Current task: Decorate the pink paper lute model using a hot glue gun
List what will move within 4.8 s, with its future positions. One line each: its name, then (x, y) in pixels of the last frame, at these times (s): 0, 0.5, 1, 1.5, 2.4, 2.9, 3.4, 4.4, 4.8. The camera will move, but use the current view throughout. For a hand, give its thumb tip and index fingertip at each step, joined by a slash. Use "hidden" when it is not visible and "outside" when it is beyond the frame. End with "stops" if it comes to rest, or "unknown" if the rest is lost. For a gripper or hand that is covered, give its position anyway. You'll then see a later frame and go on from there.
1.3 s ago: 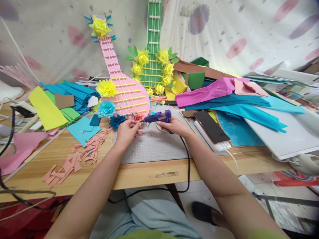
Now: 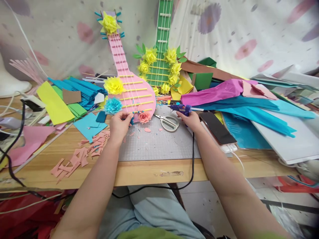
left hand: (132, 115)/(130, 117) (138, 124)/(133, 121) (139, 122)/(133, 120) (138, 122)/(132, 120) (137, 125)/(134, 120) (138, 126)/(133, 119) (138, 125)/(133, 119) (129, 119)/(125, 113) (138, 110)/(136, 108)

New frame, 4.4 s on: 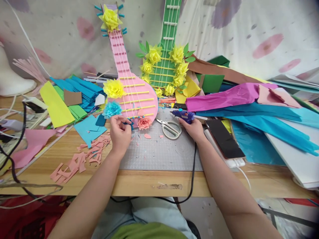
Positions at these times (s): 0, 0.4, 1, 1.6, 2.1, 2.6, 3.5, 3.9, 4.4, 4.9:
left hand: (128, 126)/(124, 120) (137, 118)/(135, 115) (137, 120)/(136, 117) (138, 121)/(136, 117) (143, 122)/(145, 121) (136, 114)/(136, 113) (148, 138)/(148, 137) (144, 132)/(142, 130) (153, 131)/(146, 129) (144, 131)/(140, 127)

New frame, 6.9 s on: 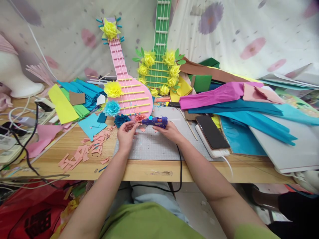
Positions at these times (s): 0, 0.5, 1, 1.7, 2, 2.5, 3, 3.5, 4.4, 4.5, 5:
purple hot glue gun: (157, 122) (171, 113) (177, 111) (177, 113) stops
left hand: (139, 124)/(134, 123) (137, 123)/(133, 122) (140, 109)/(135, 108) (147, 116)/(140, 113) (147, 115)/(139, 112) (150, 118)/(142, 114) (142, 112)/(134, 111) (149, 120)/(151, 119) (149, 121)/(151, 116) (148, 119)/(149, 119) (143, 122)/(145, 121)
right hand: (153, 127)/(152, 125) (165, 116)/(164, 115) (173, 113)/(181, 108) (148, 118)/(150, 117) (148, 115)/(149, 115) (149, 118)/(152, 118) (152, 110)/(154, 113) (155, 115)/(155, 115) (153, 114)/(152, 111) (152, 115)/(151, 111) (148, 116)/(148, 114)

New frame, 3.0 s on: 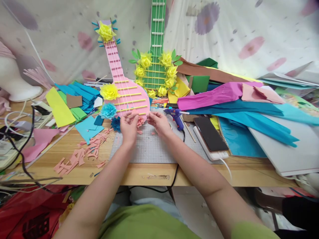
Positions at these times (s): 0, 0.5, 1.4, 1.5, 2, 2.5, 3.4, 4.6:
left hand: (137, 115)/(130, 114) (145, 123)/(148, 121) (146, 123)/(148, 119) (144, 122)/(146, 121) (140, 124)/(142, 124) (138, 124)/(140, 124) (138, 124)/(141, 124) (125, 120)/(127, 116)
right hand: (148, 112)/(150, 115) (152, 117)/(152, 117) (150, 116)/(149, 113) (149, 117)/(148, 114) (144, 118)/(144, 116) (143, 120)/(142, 118) (145, 123)/(142, 116) (151, 122)/(148, 116)

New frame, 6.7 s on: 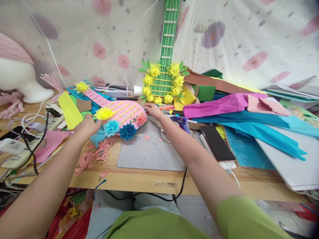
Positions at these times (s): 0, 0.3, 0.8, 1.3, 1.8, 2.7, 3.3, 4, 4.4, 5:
right hand: (145, 107)/(143, 107) (155, 122)/(154, 122) (177, 140)/(183, 143) (157, 133)/(157, 131) (147, 126)/(150, 123) (135, 120)/(139, 117) (142, 120)/(147, 118) (150, 123)/(155, 120) (149, 122)/(153, 121) (152, 126)/(156, 123)

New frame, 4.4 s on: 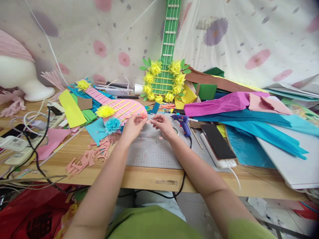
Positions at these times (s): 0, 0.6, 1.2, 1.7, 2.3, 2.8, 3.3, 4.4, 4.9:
purple hot glue gun: (182, 121) (182, 121) (181, 120) (175, 126) (173, 126) (172, 125) (174, 125) (178, 119) (179, 120)
left hand: (146, 119)/(142, 117) (153, 125)/(149, 125) (158, 127)/(153, 129) (157, 126)/(152, 128) (157, 126)/(152, 128) (157, 127)/(153, 128) (157, 128)/(153, 129) (152, 126)/(149, 126) (150, 124)/(143, 122)
right hand: (150, 121)/(154, 119) (153, 125)/(156, 122) (177, 126)/(181, 125) (173, 131)/(176, 135) (170, 131)/(172, 132) (169, 130)/(173, 133) (171, 130)/(177, 134) (181, 117)/(191, 115) (150, 126)/(151, 125)

